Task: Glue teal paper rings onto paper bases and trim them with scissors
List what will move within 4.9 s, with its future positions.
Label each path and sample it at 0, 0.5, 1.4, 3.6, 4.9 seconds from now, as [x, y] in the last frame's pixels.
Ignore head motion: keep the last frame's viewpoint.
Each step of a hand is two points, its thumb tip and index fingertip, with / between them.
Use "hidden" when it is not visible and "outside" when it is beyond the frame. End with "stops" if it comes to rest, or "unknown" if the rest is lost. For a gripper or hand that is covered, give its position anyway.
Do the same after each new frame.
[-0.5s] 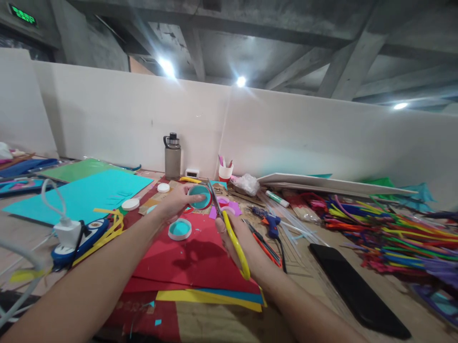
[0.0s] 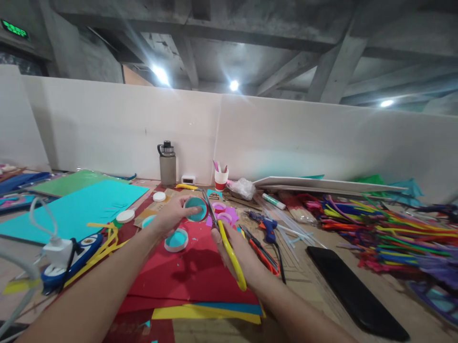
teal paper ring with base: [195, 209] [199, 205] [197, 211] [182, 204] [195, 211]
left hand: [204, 210]/[205, 206] [207, 205]/[210, 200] [204, 209]/[205, 206] [189, 203]/[189, 201] [202, 209]/[200, 205]

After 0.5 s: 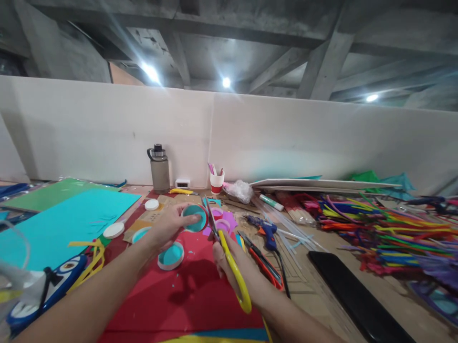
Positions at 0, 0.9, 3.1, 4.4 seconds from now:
teal paper ring with base: [193, 218] [192, 225] [175, 217] [189, 226]
left hand: [203, 218]/[205, 211] [200, 223]/[200, 219] [183, 216]/[182, 213] [197, 223]/[195, 218]
right hand: [213, 243]/[209, 247] [212, 247]/[209, 256] unknown

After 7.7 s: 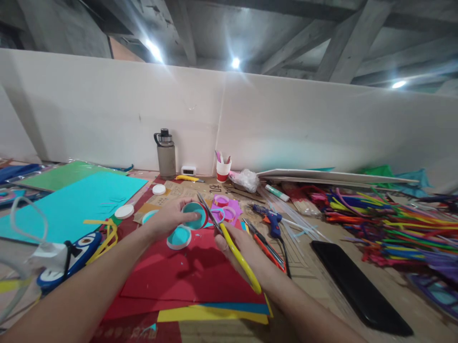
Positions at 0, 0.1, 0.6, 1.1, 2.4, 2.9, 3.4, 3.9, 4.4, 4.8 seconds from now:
yellow and red handled scissors: [229, 238] [229, 238] [230, 239] [225, 251] [214, 268] [198, 277] stops
teal paper ring with base: [193, 215] [193, 215] [189, 211] [178, 222] [159, 200] hidden hidden hidden hidden hidden
white-rimmed teal round lid: [179, 237] [179, 237] [179, 237] [179, 237] [166, 210] stops
left hand: [202, 215]/[201, 211] [202, 214]/[201, 210] [196, 211]/[197, 207] [184, 218]/[186, 215] [168, 203]/[168, 196] unknown
right hand: [215, 238]/[221, 245] [215, 237]/[223, 246] [217, 233]/[220, 243] [218, 254]/[228, 246] [216, 279]/[217, 259] [215, 243]/[210, 246] [216, 238]/[212, 229] [211, 264]/[206, 256] [227, 227]/[222, 216] [228, 220]/[222, 217]

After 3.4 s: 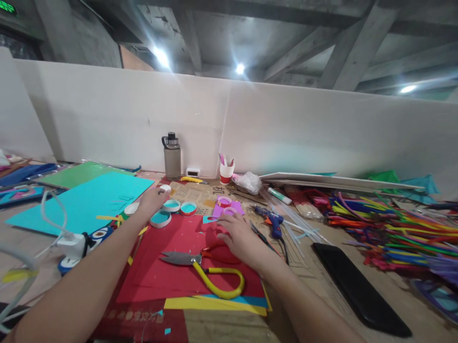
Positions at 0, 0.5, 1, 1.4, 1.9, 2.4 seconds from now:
purple paper with rings: [228, 209] [228, 209] [228, 209] [225, 205] [213, 202] [188, 183]
right hand: [220, 235]/[215, 227] [215, 258]/[210, 251] [230, 226]/[225, 215] [231, 219]/[225, 216] [217, 229]/[210, 220] [215, 277]/[209, 252]

